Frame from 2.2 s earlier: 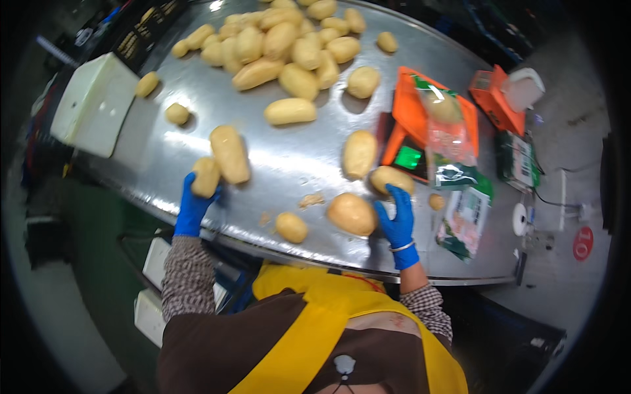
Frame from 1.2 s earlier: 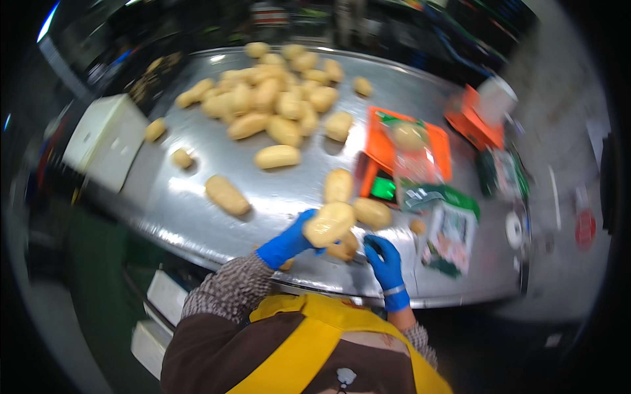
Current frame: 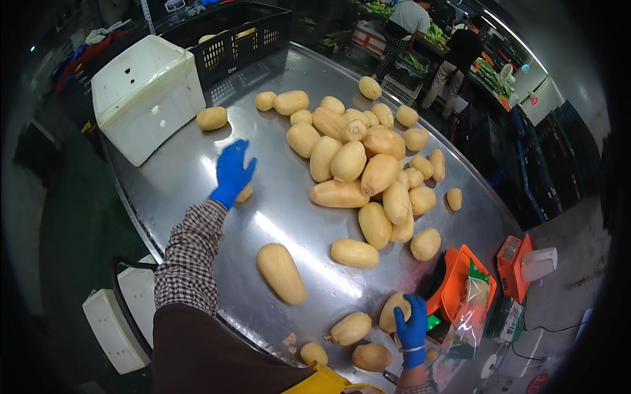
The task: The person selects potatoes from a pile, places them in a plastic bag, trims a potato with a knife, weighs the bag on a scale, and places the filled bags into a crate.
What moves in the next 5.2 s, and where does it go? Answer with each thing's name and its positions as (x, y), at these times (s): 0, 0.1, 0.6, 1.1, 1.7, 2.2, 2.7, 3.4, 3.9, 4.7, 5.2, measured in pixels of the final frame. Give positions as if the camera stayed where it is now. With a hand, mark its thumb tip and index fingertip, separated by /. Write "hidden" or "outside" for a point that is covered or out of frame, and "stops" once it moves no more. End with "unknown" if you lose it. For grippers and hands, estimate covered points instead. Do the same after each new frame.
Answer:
small oval potato: (211, 118) (211, 118) (217, 116) (290, 137) (291, 189) hidden hidden (279, 192) stops
stubby potato: hidden hidden hidden (336, 148) (336, 148) (314, 149) (343, 170) (405, 333) (402, 351) (390, 364) (395, 365)
round pale potato: hidden hidden hidden hidden (329, 202) (329, 202) (329, 202) (329, 202) (329, 202) (328, 186) (411, 362)
oblong yellow potato: (354, 253) (354, 253) (354, 253) (354, 253) (317, 315) stops
long tapered potato: (339, 194) (339, 194) (339, 194) (328, 222) hidden hidden hidden (339, 284) stops
orange-tinted potato: (380, 174) (380, 174) (380, 174) (372, 227) (361, 297) hidden hidden (370, 297) stops
plump pale potato: (348, 162) (348, 162) (348, 162) (340, 199) (328, 278) stops
blunt tan potato: (385, 144) (385, 144) (382, 150) (364, 194) (380, 262) (385, 263) stops
left hand: (254, 159)/(247, 141) (237, 142)/(226, 123) (227, 113)/(212, 103) (302, 137)/(294, 129) (295, 204)/(294, 181) (315, 165)/(309, 136) (335, 165)/(343, 170) (379, 348)/(403, 321) (344, 278)/(346, 276) (329, 197)/(325, 174) (394, 369)/(407, 337)
right hand: (397, 311)/(407, 298) (403, 273)/(420, 256) (373, 128)/(376, 126) (353, 172)/(354, 145) (331, 226)/(335, 211) (352, 295)/(356, 277) (349, 299)/(357, 282) (404, 336)/(404, 315) (397, 360)/(416, 342) (390, 368)/(404, 354) (385, 370)/(424, 344)

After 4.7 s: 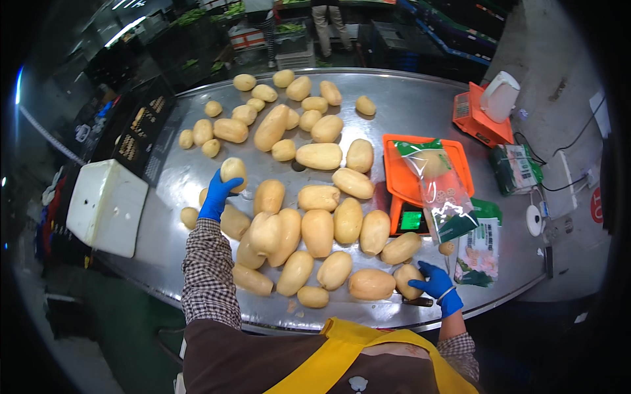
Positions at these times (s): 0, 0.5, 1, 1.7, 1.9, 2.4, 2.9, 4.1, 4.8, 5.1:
green and clear plastic bag: (439, 190) (439, 190) (435, 188) (424, 181) (428, 183) (429, 186) (432, 181) hidden hidden outside
round pale potato: (234, 174) (377, 268) (446, 240) (422, 190) (424, 186) (428, 181) (436, 179) hidden outside hidden
left hand: (242, 181)/(234, 168) (365, 283)/(366, 246) (423, 225)/(420, 232) (422, 225)/(421, 231) (430, 224)/(430, 231) (432, 230)/(430, 238) (423, 213)/(424, 224) (501, 391)/(485, 393) (443, 301)/(460, 280) (443, 309)/(449, 291)
right hand: (410, 284)/(420, 264) (361, 288)/(385, 243) (460, 238)/(444, 229) (425, 194)/(428, 182) (432, 189)/(438, 181) (429, 201)/(434, 193) (433, 210)/(436, 201) unknown

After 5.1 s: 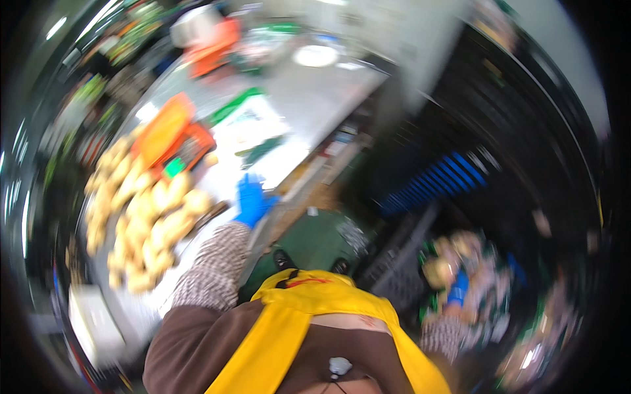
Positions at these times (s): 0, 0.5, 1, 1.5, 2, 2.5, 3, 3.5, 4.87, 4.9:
knife with wooden handle: (209, 216) (209, 216) (209, 216) (209, 216) (209, 216) (209, 216) (209, 216) (209, 216) (189, 188) (189, 188)
large oval potato: (167, 195) (167, 195) (167, 196) (167, 194) (194, 171) (274, 136) (270, 133) (202, 172) (187, 208) (188, 208)
left hand: (275, 199)/(262, 182) (198, 232)/(175, 225) (172, 260)/(156, 256) (162, 234)/(150, 231) (175, 157)/(184, 152) (262, 169)/(256, 147) (256, 168)/(254, 157) (194, 165)/(201, 161) (193, 217)/(185, 198) (193, 217)/(186, 198)
right hand: (455, 268)/(455, 269) (427, 189)/(426, 179) (179, 203)/(167, 182) (160, 184)/(169, 185) (197, 175)/(199, 163) (268, 154)/(282, 124) (264, 148)/(278, 122) (226, 179)/(226, 159) (209, 199)/(209, 186) (207, 200)/(208, 186)

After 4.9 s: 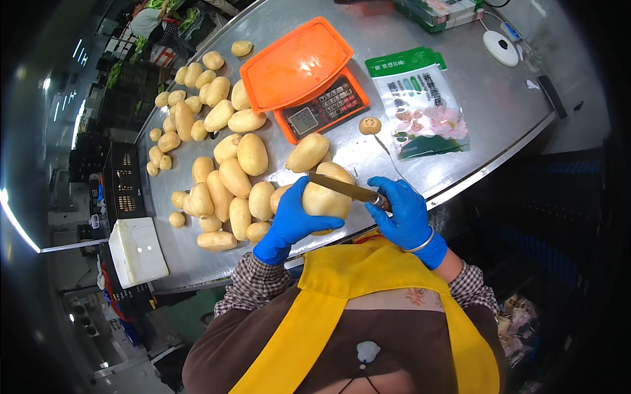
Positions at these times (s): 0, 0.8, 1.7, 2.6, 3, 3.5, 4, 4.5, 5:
knife with wooden handle: (353, 191) (339, 203) (358, 171) (395, 188) (395, 188) (364, 176) (377, 172) (364, 175) (354, 198)
large oval potato: (326, 200) (329, 200) (325, 175) (402, 142) (406, 146) (330, 172) (335, 195) (337, 195) (341, 197)
left hand: (340, 223)/(323, 181) (347, 223)/(328, 177) (300, 153)/(329, 154) (397, 160)/(381, 117) (399, 164)/(393, 116) (324, 175)/(327, 151) (340, 201)/(335, 172) (347, 211)/(339, 174) (351, 216)/(342, 177)
right hand: (369, 206)/(377, 188) (361, 212)/(364, 199) (371, 187)/(375, 163) (423, 131)/(391, 132) (429, 136)/(397, 132) (371, 193)/(380, 177) (386, 184)/(384, 172) (378, 194)/(382, 179) (381, 199)/(381, 190)

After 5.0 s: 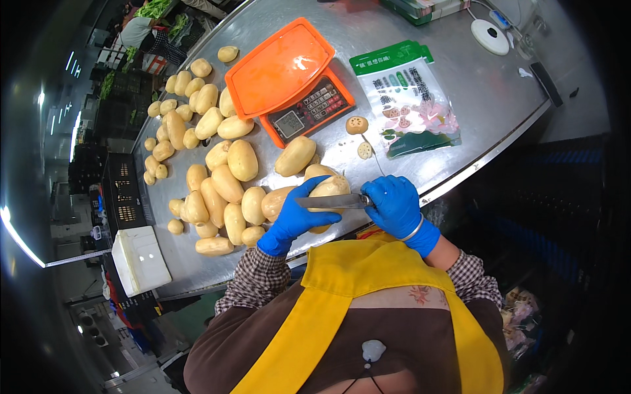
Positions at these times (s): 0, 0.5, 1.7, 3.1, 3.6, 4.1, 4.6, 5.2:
green and clear plastic bag: (405, 100) (405, 100) (405, 100) (404, 91) (413, 93) (409, 98) (401, 55) (302, 39)
knife with wooden handle: (340, 201) (339, 196) (350, 175) (361, 180) stops
large oval potato: (328, 200) (323, 203) (320, 191) (470, 148) (440, 150) (449, 153) (451, 140) (320, 65)
left hand: (339, 219)/(330, 180) (335, 224)/(329, 185) (335, 218)/(313, 170) (406, 144)/(406, 139) (414, 114)/(407, 110) (424, 125)/(420, 125) (441, 128)/(438, 113) (358, 96)/(350, 81)
right hand: (369, 200)/(368, 191) (365, 197)/(365, 191) (360, 192)/(364, 181) (466, 159)/(467, 140) (443, 155)/(443, 139) (450, 163)/(454, 145) (435, 153)/(458, 123) (353, 80)/(339, 73)

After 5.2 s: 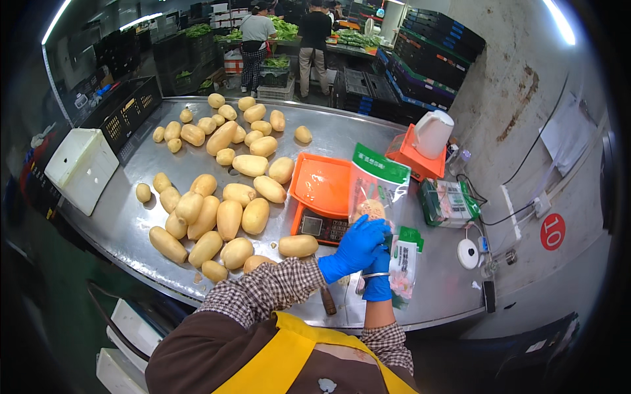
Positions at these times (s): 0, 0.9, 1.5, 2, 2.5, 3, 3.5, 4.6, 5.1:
green and clear plastic bag: (377, 189) (339, 192) (338, 189) (348, 196) (341, 193) (335, 190) (340, 195) stops
knife with wooden handle: (326, 298) (326, 298) (326, 298) (326, 298) (326, 298) (326, 298) (326, 298) (326, 298) (324, 284)
pale oval potato: (237, 253) (237, 253) (237, 253) (237, 253) (237, 253) (237, 253) (237, 253) (240, 245) (260, 262)
large oval potato: (372, 212) (342, 181) (334, 174) (339, 174) (331, 172) (325, 170) (331, 171) stops
left hand: (383, 247)/(387, 236) (347, 238)/(349, 203) (342, 230)/(346, 205) (284, 249)/(275, 221) (226, 244)/(220, 225) (199, 231)/(192, 214) (176, 215)/(162, 199) (236, 246)/(243, 235) (245, 257)/(264, 254)
right hand: (379, 234)/(372, 223) (343, 205)/(347, 193) (344, 202)/(347, 191) (342, 214)/(344, 202) (355, 178)/(345, 172) (344, 193)/(343, 189) (360, 309)/(360, 307) (291, 284)/(296, 266) (327, 303)/(336, 293)

